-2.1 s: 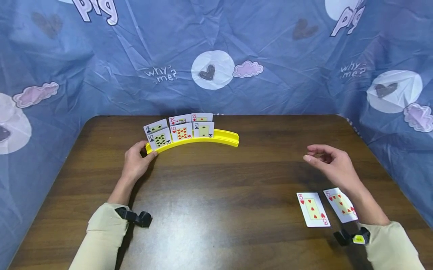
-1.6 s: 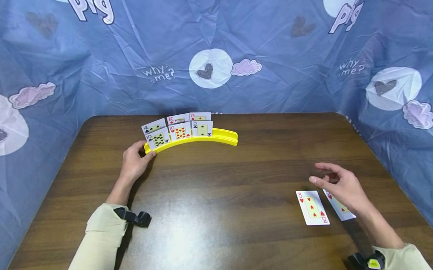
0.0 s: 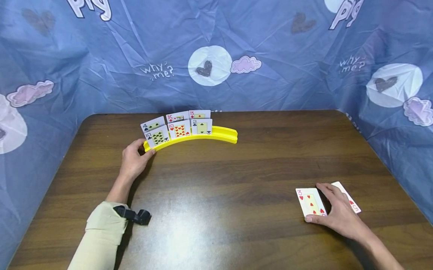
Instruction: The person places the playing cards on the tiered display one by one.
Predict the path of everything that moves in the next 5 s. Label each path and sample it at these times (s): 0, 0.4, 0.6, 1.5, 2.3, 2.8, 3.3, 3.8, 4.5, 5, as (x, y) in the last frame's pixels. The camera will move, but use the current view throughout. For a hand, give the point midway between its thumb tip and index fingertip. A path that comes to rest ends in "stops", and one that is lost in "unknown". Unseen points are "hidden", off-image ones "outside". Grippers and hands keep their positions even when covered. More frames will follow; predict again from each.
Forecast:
three of hearts playing card: (312, 205) (312, 204) (312, 204) (311, 207) (310, 195) (303, 172) (289, 146) (276, 130) (256, 114) (242, 109)
right hand: (304, 198) (304, 199) (303, 199) (306, 193) (310, 188) (304, 170) (292, 145) (279, 130) (260, 114) (245, 108)

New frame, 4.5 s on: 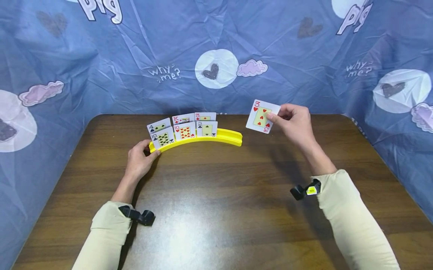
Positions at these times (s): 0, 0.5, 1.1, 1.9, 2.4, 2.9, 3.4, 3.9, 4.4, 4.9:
three of hearts playing card: (262, 117) (248, 111) (236, 114) (231, 120) (231, 120) (230, 121) stops
right hand: (265, 117) (251, 111) (239, 114) (234, 119) (234, 119) (233, 120) (231, 123) (230, 125) (232, 124) (243, 121)

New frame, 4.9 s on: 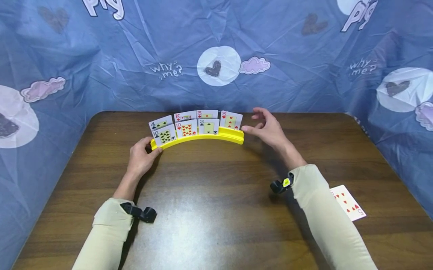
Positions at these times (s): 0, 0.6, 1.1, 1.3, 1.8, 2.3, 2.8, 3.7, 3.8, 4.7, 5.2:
right hand: (245, 119) (264, 119) (294, 124) (303, 127) (321, 143) (331, 161) (337, 180) (335, 195) (335, 195) (340, 187) (341, 182)

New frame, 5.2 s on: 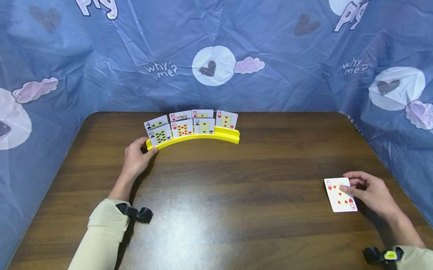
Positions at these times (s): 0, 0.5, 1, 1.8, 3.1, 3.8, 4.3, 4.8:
five of hearts playing card: (340, 194) (337, 178) (324, 161) (298, 138) (251, 123) (235, 127) (230, 128) (228, 128)
right hand: (334, 180) (335, 167) (323, 152) (300, 131) (255, 119) (239, 123) (233, 124) (231, 124)

